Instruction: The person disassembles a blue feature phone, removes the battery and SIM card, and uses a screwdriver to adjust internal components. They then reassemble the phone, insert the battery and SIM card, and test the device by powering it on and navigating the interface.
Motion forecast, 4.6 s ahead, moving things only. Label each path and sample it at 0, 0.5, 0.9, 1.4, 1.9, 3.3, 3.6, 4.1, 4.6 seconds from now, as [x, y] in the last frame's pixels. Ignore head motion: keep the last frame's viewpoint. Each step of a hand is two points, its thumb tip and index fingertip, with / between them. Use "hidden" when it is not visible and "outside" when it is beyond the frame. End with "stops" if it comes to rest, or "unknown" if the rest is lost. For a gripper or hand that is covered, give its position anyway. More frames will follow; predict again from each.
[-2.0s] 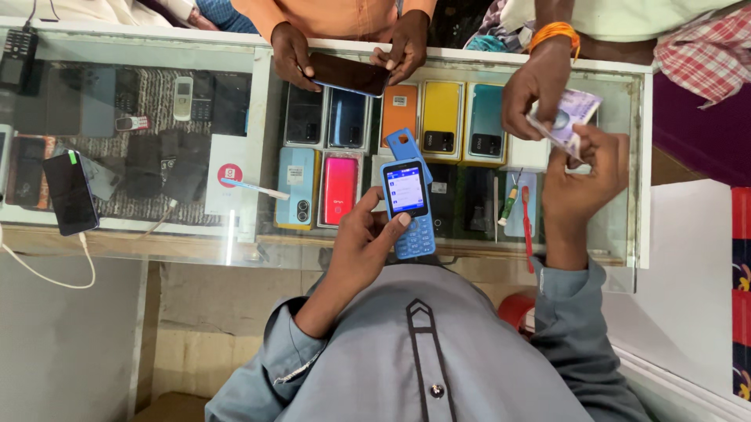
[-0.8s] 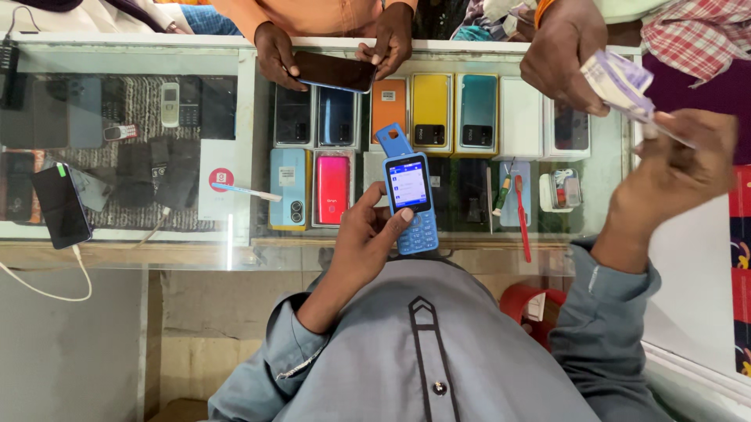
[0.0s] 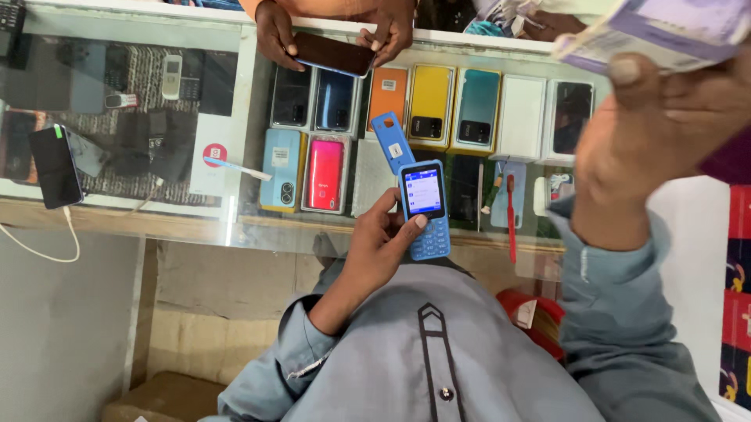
blue feature phone: [425, 211] [415, 225] [379, 215] [374, 260] [390, 236] [360, 180] [357, 173] stops
folded purple banknotes: [651, 33] [472, 185] [414, 217] [466, 155] hidden hidden hidden hidden hidden
blue phone back cover: [393, 142] [393, 142] [393, 142] [393, 142] [393, 142] [393, 142] [393, 142] [419, 123] [412, 127]
left hand: [425, 217]/[425, 201] [412, 234]/[413, 208] [377, 224]/[373, 191] [371, 267]/[369, 239] [388, 241]/[388, 224] [383, 170]/[376, 163] [364, 164]/[370, 150] [359, 170]/[365, 155] [355, 168]/[368, 154]
right hand: [626, 96]/[694, 50] [471, 184]/[465, 180] [409, 214]/[405, 211] [451, 136]/[459, 137] [413, 208]/[404, 205] [458, 161]/[478, 139] [422, 170]/[452, 144] [415, 169]/[438, 138] [432, 153]/[438, 147]

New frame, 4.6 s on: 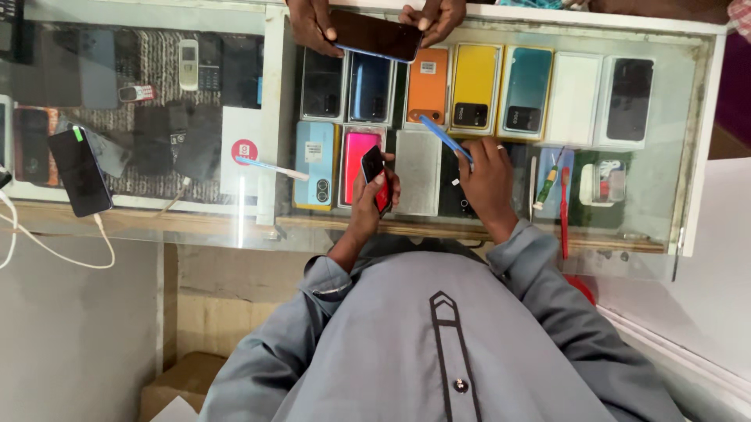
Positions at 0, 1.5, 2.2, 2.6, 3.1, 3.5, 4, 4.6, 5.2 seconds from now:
blue feature phone: [377, 181] [386, 191] [424, 191] [384, 183] [379, 187] [383, 192] [421, 182] [389, 199] [394, 181]
blue phone back cover: [446, 138] [489, 129] stops
red phone battery: [381, 191] [389, 200] [424, 207] [461, 220] [469, 226] stops
small white SIM card: [455, 182] [455, 182] [455, 182] [455, 182] [465, 183] [473, 185] [471, 200] hidden hidden
left hand: [380, 174]/[392, 158] [356, 152]/[405, 163] [415, 163]/[435, 183] [359, 148]/[400, 153] [347, 150]/[396, 156] [354, 154]/[405, 163] [385, 133]/[443, 154] [405, 186]/[393, 172] [407, 176]/[390, 146]
right hand: [458, 154]/[466, 149] [460, 178]/[466, 173] [411, 236]/[438, 185] [459, 215]/[464, 205] [450, 183]/[459, 179] [471, 184]/[475, 176] [475, 202]/[476, 195] [480, 200]/[486, 196] [495, 144]/[500, 141]

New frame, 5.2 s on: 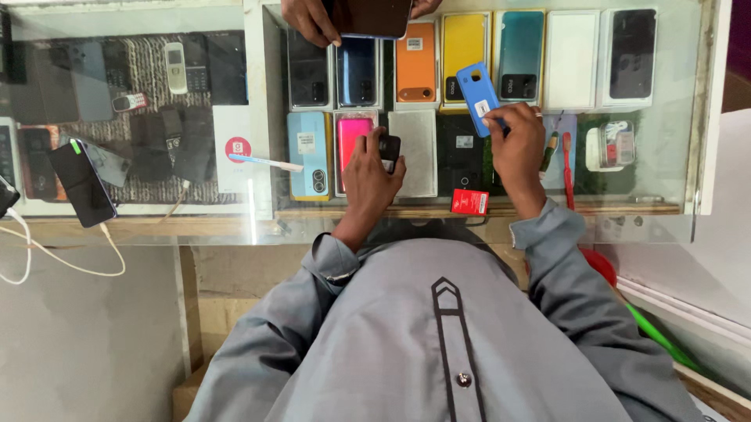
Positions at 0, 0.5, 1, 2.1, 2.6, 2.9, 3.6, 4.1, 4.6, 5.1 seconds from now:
left hand: [401, 158]/[380, 128] [403, 157]/[386, 129] [405, 157]/[389, 130] [441, 136]/[441, 130] [443, 131]/[441, 123] [473, 113]/[470, 100] [463, 114]/[458, 111] [412, 132]/[410, 130] [431, 161]/[433, 153] [460, 221]/[465, 198]
right hand: [488, 117]/[493, 113] [460, 140]/[465, 135] [458, 137]/[464, 132] [452, 139]/[459, 141] [455, 144]/[462, 140] [486, 122]/[492, 117] [467, 147]/[471, 141] [443, 146]/[448, 147] [482, 122]/[486, 118] [510, 187]/[517, 185]

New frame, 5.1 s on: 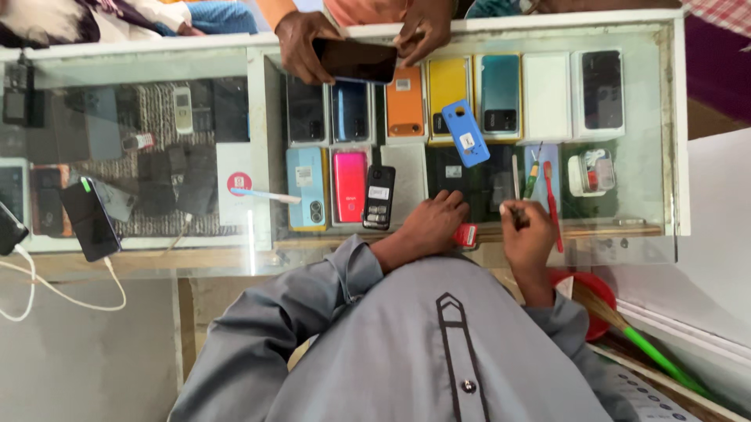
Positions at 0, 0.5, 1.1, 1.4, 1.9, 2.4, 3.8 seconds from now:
blue feature phone: [379, 197] [379, 197] [380, 189] [387, 184] [402, 177] [420, 182] [394, 180]
red phone battery: [466, 236] [456, 211] [473, 183] [460, 187] [472, 145] [448, 182] [400, 189]
left hand: [456, 241]/[459, 218] [459, 213]/[454, 206] [393, 198]/[366, 178] [402, 185]/[397, 168] [379, 149]/[430, 149] [393, 152]/[439, 158] [393, 168]/[408, 151]
right hand: [502, 206]/[509, 204] [465, 208]/[465, 201] [493, 179]/[484, 178] [472, 180]/[470, 166] [484, 145]/[481, 138] [444, 181]/[460, 130] [398, 216]/[401, 197]

